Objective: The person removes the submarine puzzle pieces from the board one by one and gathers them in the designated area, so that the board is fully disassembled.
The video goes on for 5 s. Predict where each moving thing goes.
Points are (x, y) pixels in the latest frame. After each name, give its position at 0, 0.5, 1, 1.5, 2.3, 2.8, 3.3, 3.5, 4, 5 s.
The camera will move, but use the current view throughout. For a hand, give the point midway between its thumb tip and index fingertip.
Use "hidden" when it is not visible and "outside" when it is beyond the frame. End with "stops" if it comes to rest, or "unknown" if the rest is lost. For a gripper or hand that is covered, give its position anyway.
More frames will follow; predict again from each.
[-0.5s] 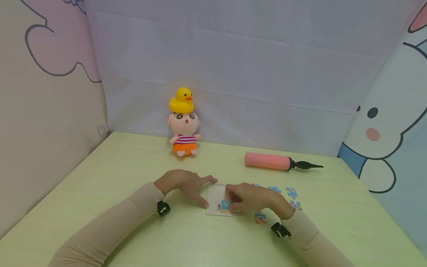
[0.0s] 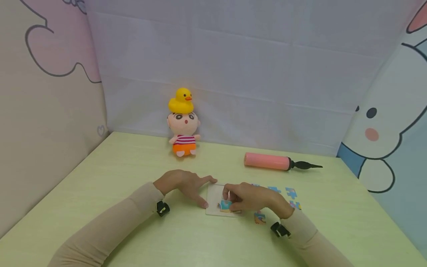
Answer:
blue puzzle piece with sandy edge: (225, 206) (228, 205) (236, 206) (256, 211) (276, 215) (280, 220) stops
right hand: (227, 206) (233, 208) (240, 207) (261, 212) (279, 213) stops

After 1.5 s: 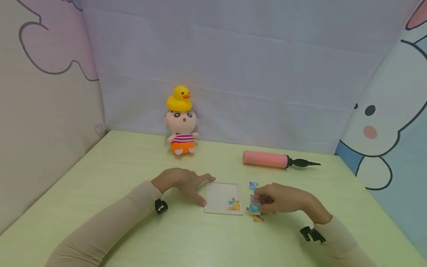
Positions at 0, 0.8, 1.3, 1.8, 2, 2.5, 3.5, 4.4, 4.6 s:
blue puzzle piece with sandy edge: (254, 209) (274, 213) (277, 217) (277, 216) (278, 216) (277, 216) (277, 218) stops
right hand: (258, 210) (277, 211) (278, 213) (278, 212) (278, 211) (278, 212) (276, 212) (257, 205) (249, 202)

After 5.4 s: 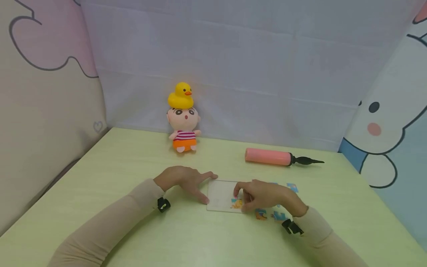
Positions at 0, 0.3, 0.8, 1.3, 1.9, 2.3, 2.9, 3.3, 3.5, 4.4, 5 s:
yellow-orange corner puzzle piece: (237, 203) (237, 203) (237, 204) (237, 204) (237, 204) (238, 203) (244, 205) (251, 207) (258, 208) (292, 217) (299, 223)
right hand: (238, 205) (238, 206) (237, 206) (237, 205) (238, 205) (238, 203) (244, 201) (250, 203) (256, 203) (287, 210) (294, 215)

